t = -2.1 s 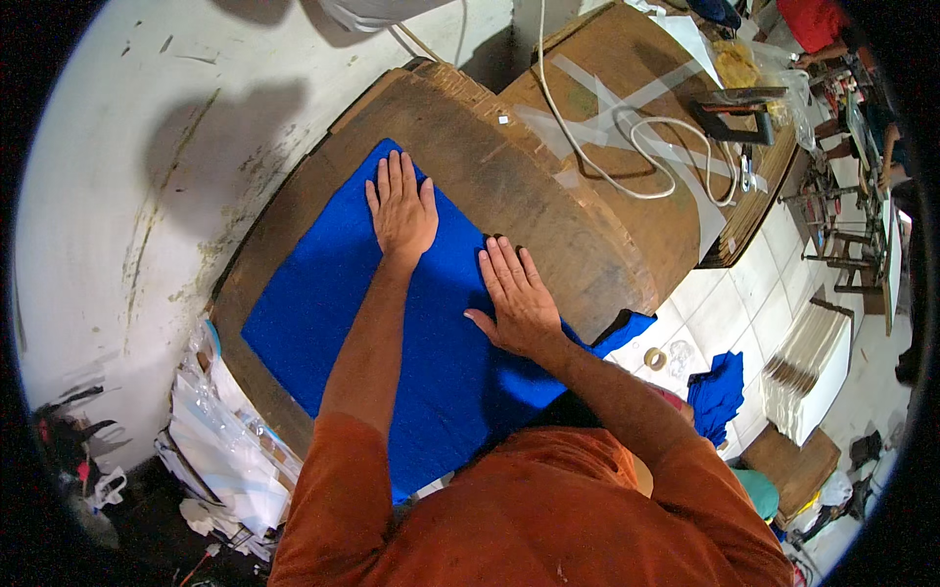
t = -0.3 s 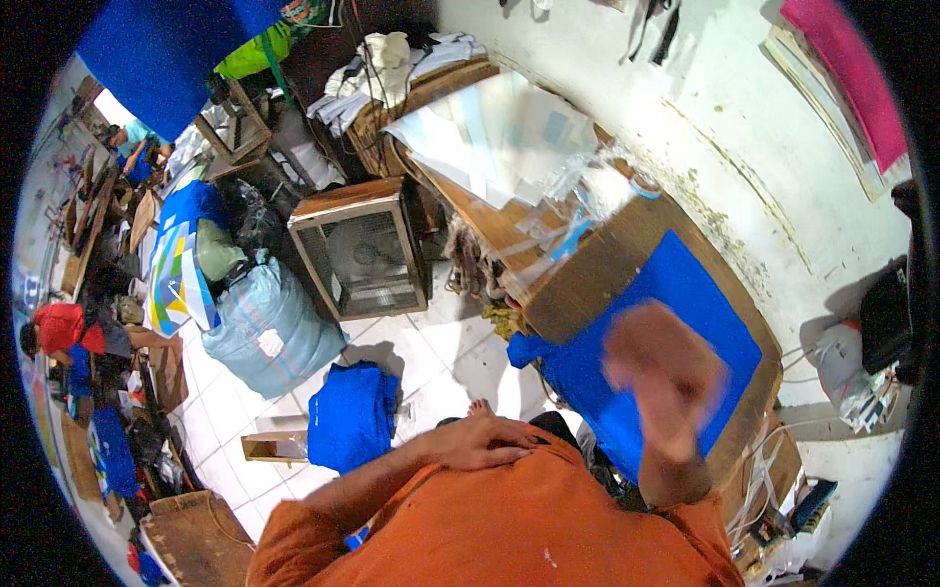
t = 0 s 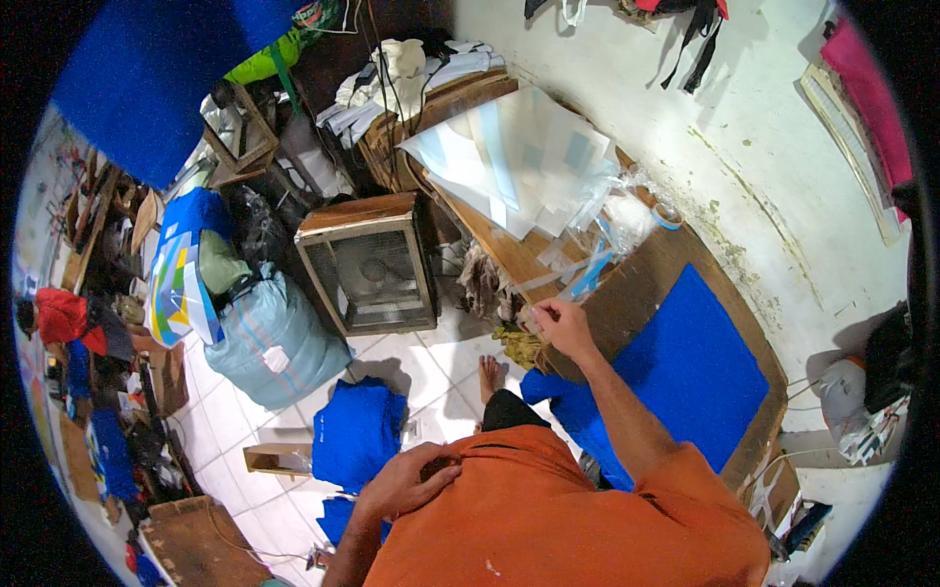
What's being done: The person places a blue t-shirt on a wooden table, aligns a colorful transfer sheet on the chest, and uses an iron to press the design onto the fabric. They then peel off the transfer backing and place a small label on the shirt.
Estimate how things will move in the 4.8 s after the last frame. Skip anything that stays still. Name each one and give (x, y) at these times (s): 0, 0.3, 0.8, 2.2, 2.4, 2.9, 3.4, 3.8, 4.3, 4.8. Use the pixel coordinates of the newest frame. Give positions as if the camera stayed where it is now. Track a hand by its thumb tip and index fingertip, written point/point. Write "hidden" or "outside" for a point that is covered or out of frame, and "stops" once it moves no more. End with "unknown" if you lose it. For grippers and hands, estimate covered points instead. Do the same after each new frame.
colorful geometric transfer sheet: (514, 158) (514, 158) (514, 158) (532, 104) (616, 117) (634, 325) (629, 344) (623, 348) (671, 388) (671, 377)
left hand: (457, 469)/(455, 460) (411, 415)/(415, 407) (378, 325)/(380, 324) (397, 286)/(403, 280) (393, 299)/(398, 291) (437, 354)/(444, 350) (536, 383)/(527, 379) (544, 419)/(529, 383) (585, 361)/(584, 341) (587, 339)/(586, 311)
right hand: (535, 308)/(535, 308) (501, 248)/(502, 250) (494, 210)/(507, 185) (613, 56)/(613, 58) (711, 122)/(702, 124) (661, 426)/(651, 420) (656, 432)/(641, 422) (693, 405)/(695, 401) (660, 482)/(659, 480) (660, 472)/(662, 470)

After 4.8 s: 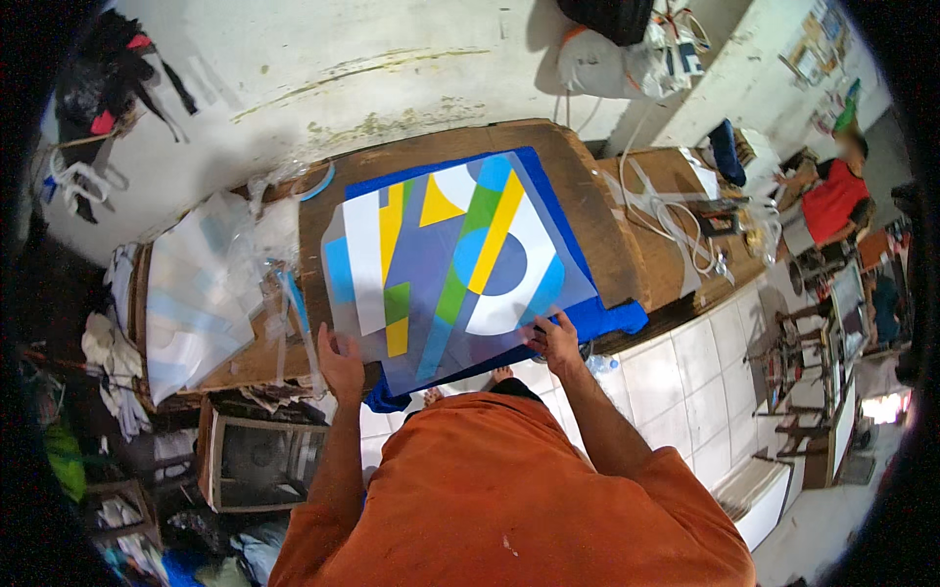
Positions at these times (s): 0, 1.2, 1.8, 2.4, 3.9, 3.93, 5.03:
colorful geometric transfer sheet: (441, 264) (455, 252) (454, 256) (451, 252) (451, 263) (451, 263) (438, 276)
small metal snips: (721, 266) (721, 263) (712, 300) (553, 353) (556, 327) stops
left hand: (354, 338)/(328, 324) (466, 349)/(486, 334) (477, 347)/(495, 331) (500, 345)/(521, 327) (500, 352)/(526, 335) (499, 353)/(526, 335) (498, 373)/(505, 340)
right hand: (537, 316)/(541, 308) (706, 265)/(712, 267) (711, 309)/(704, 309) (555, 354)/(540, 349) (559, 321)/(550, 319) (560, 320)/(550, 319) (556, 329)/(545, 332)

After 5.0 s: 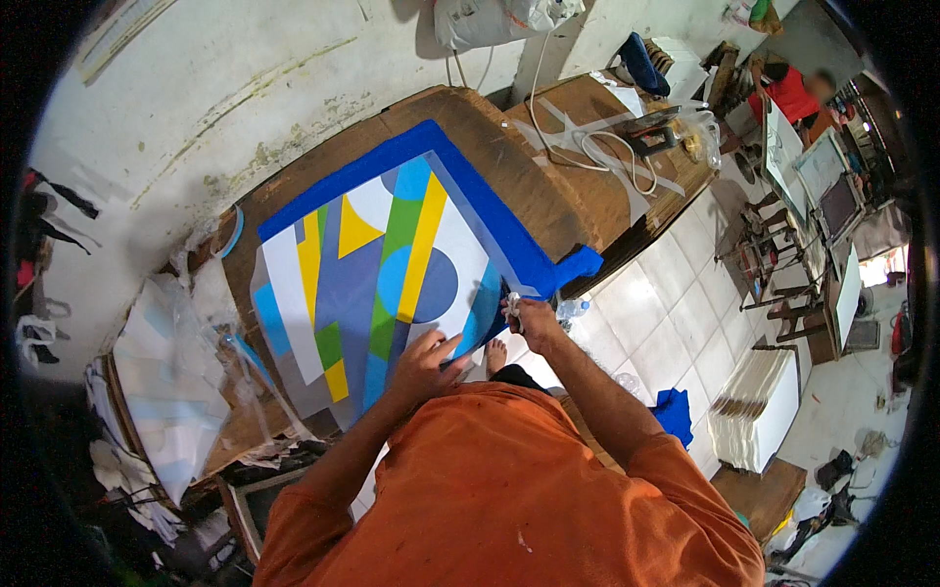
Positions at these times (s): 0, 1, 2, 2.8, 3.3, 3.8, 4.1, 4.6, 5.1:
colorful geometric transfer sheet: (374, 286) (369, 289) (371, 302) (368, 306) (365, 307) (361, 305) (358, 305) (355, 304) (351, 280)
small metal snips: (511, 305) (501, 304) (496, 286) (482, 256) (476, 229) (468, 207) (467, 199) (504, 197) (604, 213)
clear plastic offcut strip: hidden hidden (515, 253) (515, 253) (515, 253) (515, 253) (470, 208) (491, 189) (575, 184)
left hand: (465, 365)/(462, 330) (490, 314)/(489, 288) (481, 333)/(485, 305) (493, 348)/(480, 315) (471, 352)/(478, 315) (459, 364)/(463, 325) (460, 368)/(463, 328) (424, 356)/(412, 319) (442, 289)/(439, 254)
right hand: (512, 297)/(502, 303) (506, 298)/(496, 307) (493, 280)/(489, 289) (478, 257)/(471, 258) (471, 226)/(464, 232) (463, 204)/(459, 212) (463, 192)/(460, 199) (489, 200)/(500, 191) (594, 208)/(600, 206)

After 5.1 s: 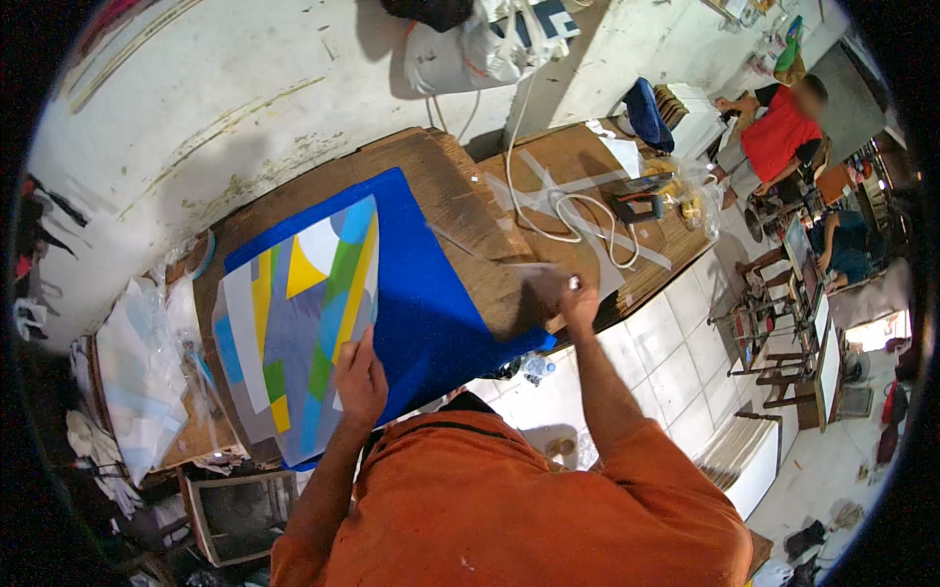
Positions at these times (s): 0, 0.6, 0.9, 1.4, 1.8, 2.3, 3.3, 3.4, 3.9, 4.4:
colorful geometric transfer sheet: (298, 326) (323, 325) (323, 325) (323, 325) (323, 325) (323, 325) (344, 316) (343, 311) (337, 311) (333, 297)
small metal snips: (573, 283) (487, 311) (469, 325) (292, 381) (219, 402) (203, 395) stops
clear plastic offcut strip: (521, 266) (444, 307) (355, 359) (262, 473) (242, 519) (273, 461) hidden hidden hidden hidden
left hand: (370, 355)/(368, 324) (462, 312)/(473, 310) (387, 340)/(398, 341) (270, 469)/(274, 472) (269, 497)/(274, 493) (293, 442)/(299, 441) (348, 393)/(324, 374) (346, 385)/(322, 365) (353, 384)/(327, 365) (355, 384)/(327, 365)
right hand: (562, 277)/(570, 274) (472, 318)/(474, 312) (450, 340)/(451, 316) (293, 397)/(295, 393) (223, 433)/(218, 398) (465, 332)/(467, 313) (438, 368)/(433, 338) (437, 360)/(432, 331) (420, 305)/(423, 280) (385, 241)/(390, 207)

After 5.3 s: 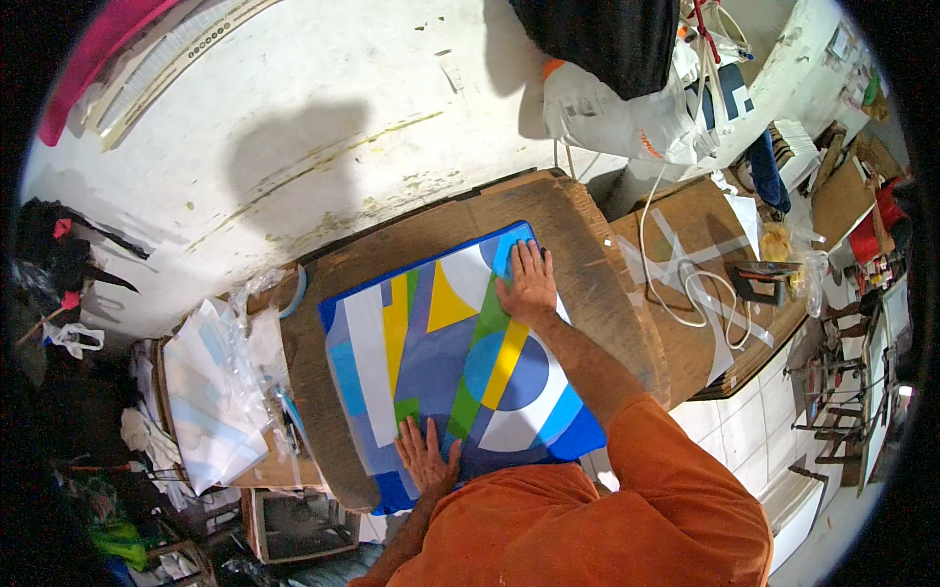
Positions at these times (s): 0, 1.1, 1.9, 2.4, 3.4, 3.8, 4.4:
colorful geometric transfer sheet: (445, 357) (442, 366) (453, 362) stops
left hand: (458, 441)/(428, 419) (474, 434)/(442, 411) (455, 430)/(428, 409) (438, 429)/(413, 406) (442, 429)/(417, 407) unknown
right hand: (499, 281)/(517, 246) (521, 323)/(526, 290) (537, 415)/(543, 382) (522, 419)/(531, 388) (530, 418)/(535, 387) (555, 399)/(562, 371) (557, 400)/(564, 372)

